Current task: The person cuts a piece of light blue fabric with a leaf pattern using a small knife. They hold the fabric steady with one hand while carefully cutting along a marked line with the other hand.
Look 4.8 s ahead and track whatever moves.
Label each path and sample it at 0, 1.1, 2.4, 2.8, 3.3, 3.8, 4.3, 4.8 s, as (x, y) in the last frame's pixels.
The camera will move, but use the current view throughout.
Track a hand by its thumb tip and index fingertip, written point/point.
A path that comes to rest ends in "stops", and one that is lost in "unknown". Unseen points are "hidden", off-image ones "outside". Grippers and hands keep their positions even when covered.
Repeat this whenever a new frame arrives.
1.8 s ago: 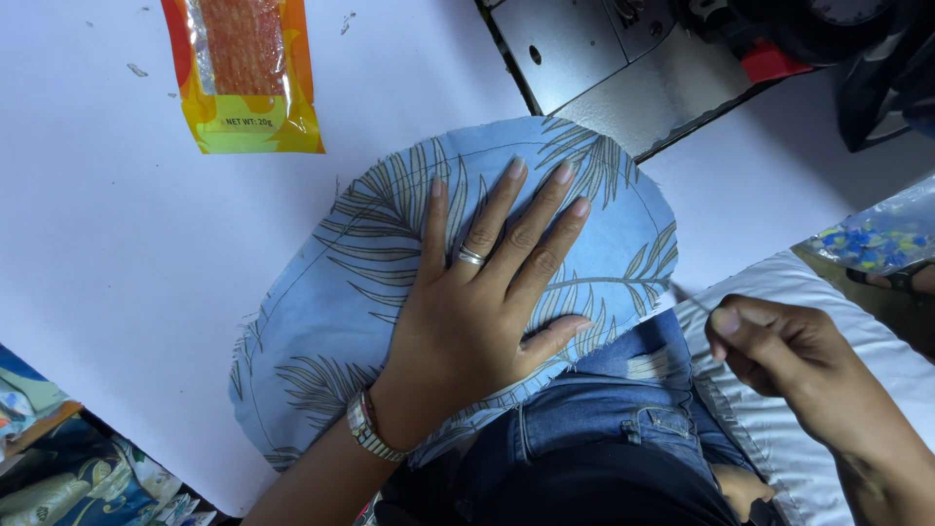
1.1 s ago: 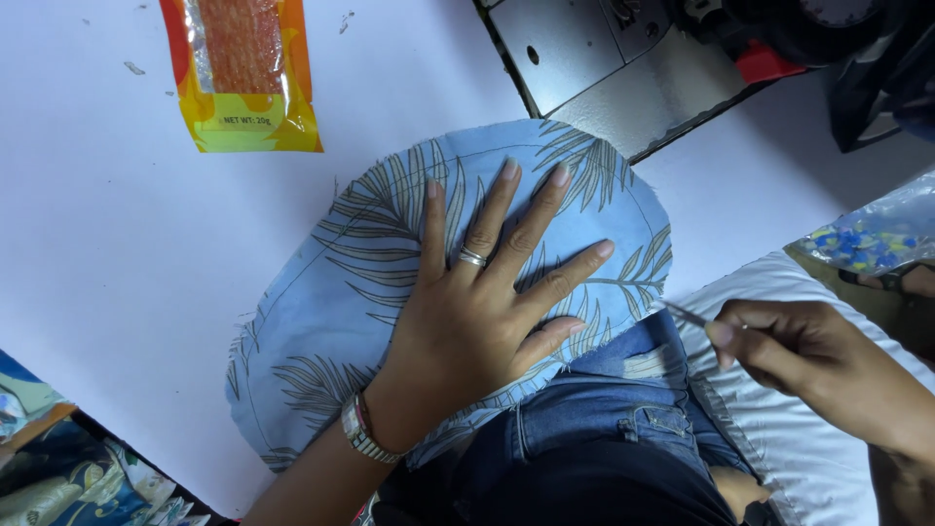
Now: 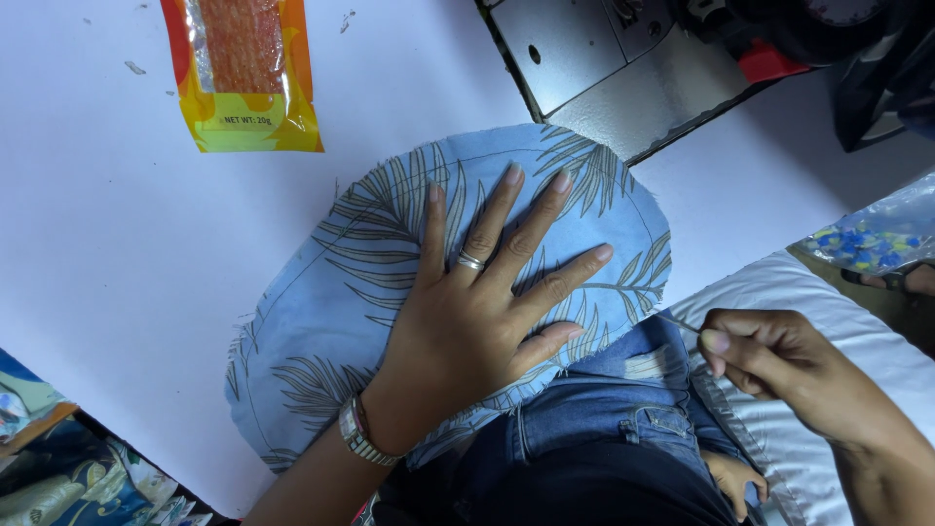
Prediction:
light blue leaf-pattern fabric: (443, 289) (442, 291) (444, 305) (444, 308) (444, 308) (441, 313) (437, 321) (436, 324)
small metal thread snips: (695, 332) (696, 313) (708, 288) (684, 326) (686, 318) (704, 311) (695, 332) (676, 336)
left hand: (582, 325)/(609, 251) (580, 330)/(610, 253) (572, 349)/(605, 276) (566, 357)/(606, 285) (565, 356)/(607, 285) (561, 364)/(595, 270) (550, 376)/(597, 297) (549, 379)/(598, 302)
right hand: (711, 333)/(724, 381) (710, 315)/(743, 368) (728, 294)/(744, 347) (703, 327)/(734, 369) (703, 322)/(755, 353) (727, 317)/(748, 359) (712, 331)/(748, 373) (689, 336)/(726, 373)

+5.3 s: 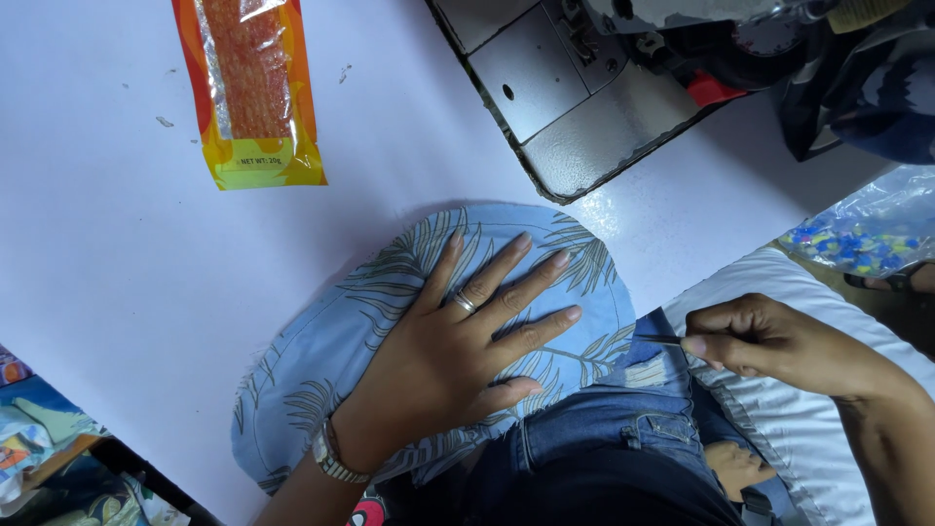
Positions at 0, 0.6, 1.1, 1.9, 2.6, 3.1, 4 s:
light blue leaf-pattern fabric: (431, 342) (436, 352) (436, 351) (423, 339) (366, 367) (321, 352) (316, 329)
small metal thread snips: (669, 340) (651, 336) (651, 335) (687, 351) (624, 388) (622, 337) (538, 429)
left hand: (535, 388)/(576, 316) (545, 398)/(580, 332) (547, 398)/(579, 333) (420, 427)/(341, 371) (356, 382)/(363, 296) (332, 330)/(240, 260) (453, 463)/(407, 414)
right hand: (684, 343)/(742, 361) (665, 343)/(702, 369) (667, 339)/(714, 359) (700, 355)/(697, 374) (631, 398)/(604, 398) (639, 317)/(588, 346) (536, 426)/(514, 442)

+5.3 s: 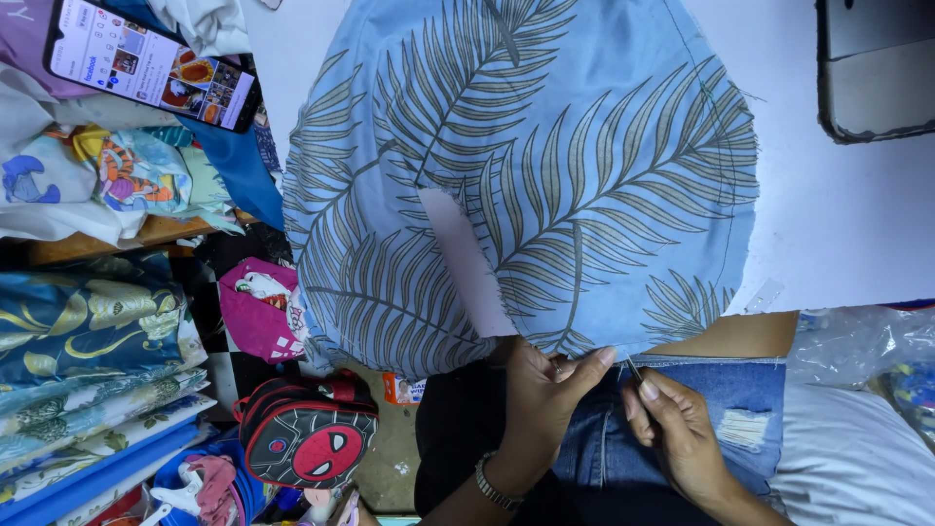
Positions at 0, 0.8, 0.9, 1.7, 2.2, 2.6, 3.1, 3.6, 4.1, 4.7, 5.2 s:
light blue leaf-pattern fabric: (519, 172) (516, 175) (515, 174) (511, 174) (510, 174) (509, 175) (507, 177) (501, 180) (504, 190) stops
small metal thread snips: (640, 380) (645, 379) (646, 379) (656, 377) (671, 378) (668, 378) (676, 372) (673, 372) (661, 385) (653, 393) (653, 392)
left hand: (614, 355)/(544, 391) (612, 357)/(561, 368) (611, 357)/(539, 391) (627, 359)/(573, 401) (628, 361)/(562, 402) (636, 362)/(569, 397) (624, 363)/(555, 402) (607, 369)/(595, 338) (601, 380)/(586, 341) (608, 373)/(607, 347) (618, 381)/(596, 337)
right hand: (644, 383)/(630, 421) (653, 384)/(635, 422) (653, 386)/(638, 424) (663, 385)/(649, 421) (681, 382)/(658, 412) (681, 387)/(668, 424) (686, 377)/(682, 418) (687, 380)/(670, 410) (670, 387)/(672, 428) (663, 398)/(655, 426) (661, 397)/(664, 432)

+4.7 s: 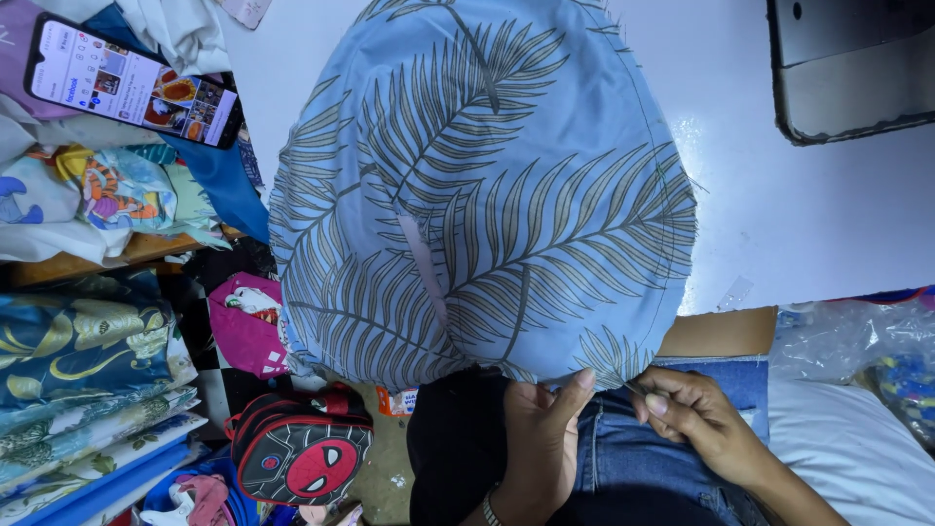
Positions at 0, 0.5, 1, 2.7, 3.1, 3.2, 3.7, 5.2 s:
light blue leaf-pattern fabric: (482, 199) (483, 199) (481, 199) (576, 110) (476, 104) (459, 126) (478, 114) (506, 161)
small metal thread snips: (638, 393) (639, 392) (648, 390) (693, 340) (670, 348) (664, 347) (628, 362) (618, 383)
right hand: (648, 397)/(642, 425) (646, 396)/(651, 431) (660, 393)/(652, 424) (708, 348)/(687, 375) (685, 362)/(654, 369) (677, 358)/(651, 374) (640, 372)/(610, 393) (625, 385)/(632, 431)

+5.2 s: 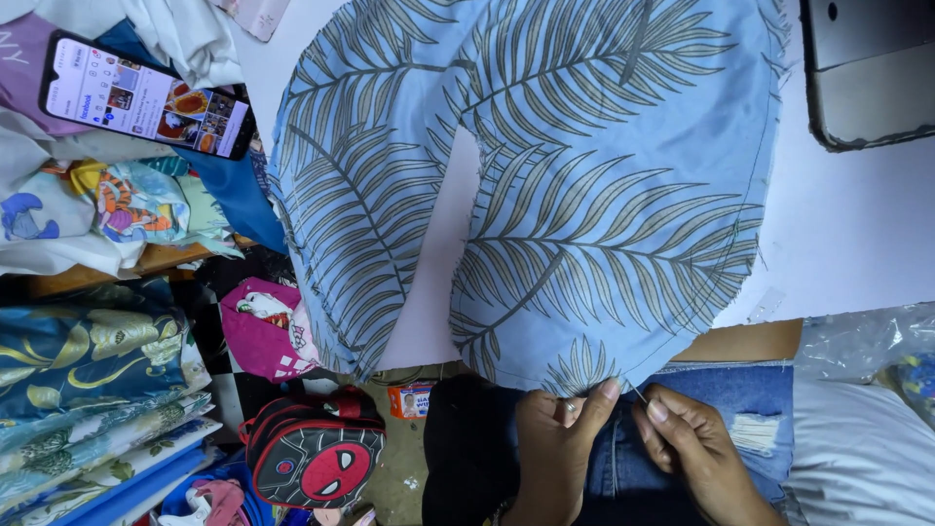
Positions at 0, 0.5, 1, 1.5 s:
small metal thread snips: (643, 400) (648, 401) (648, 393) (672, 399)
left hand: (617, 385)/(580, 435) (611, 384)/(577, 417) (618, 379)/(617, 375) (629, 374)/(615, 332)
right hand: (651, 403)/(659, 449) (658, 405)/(659, 454) (658, 397)/(653, 440) (677, 399)/(667, 440)

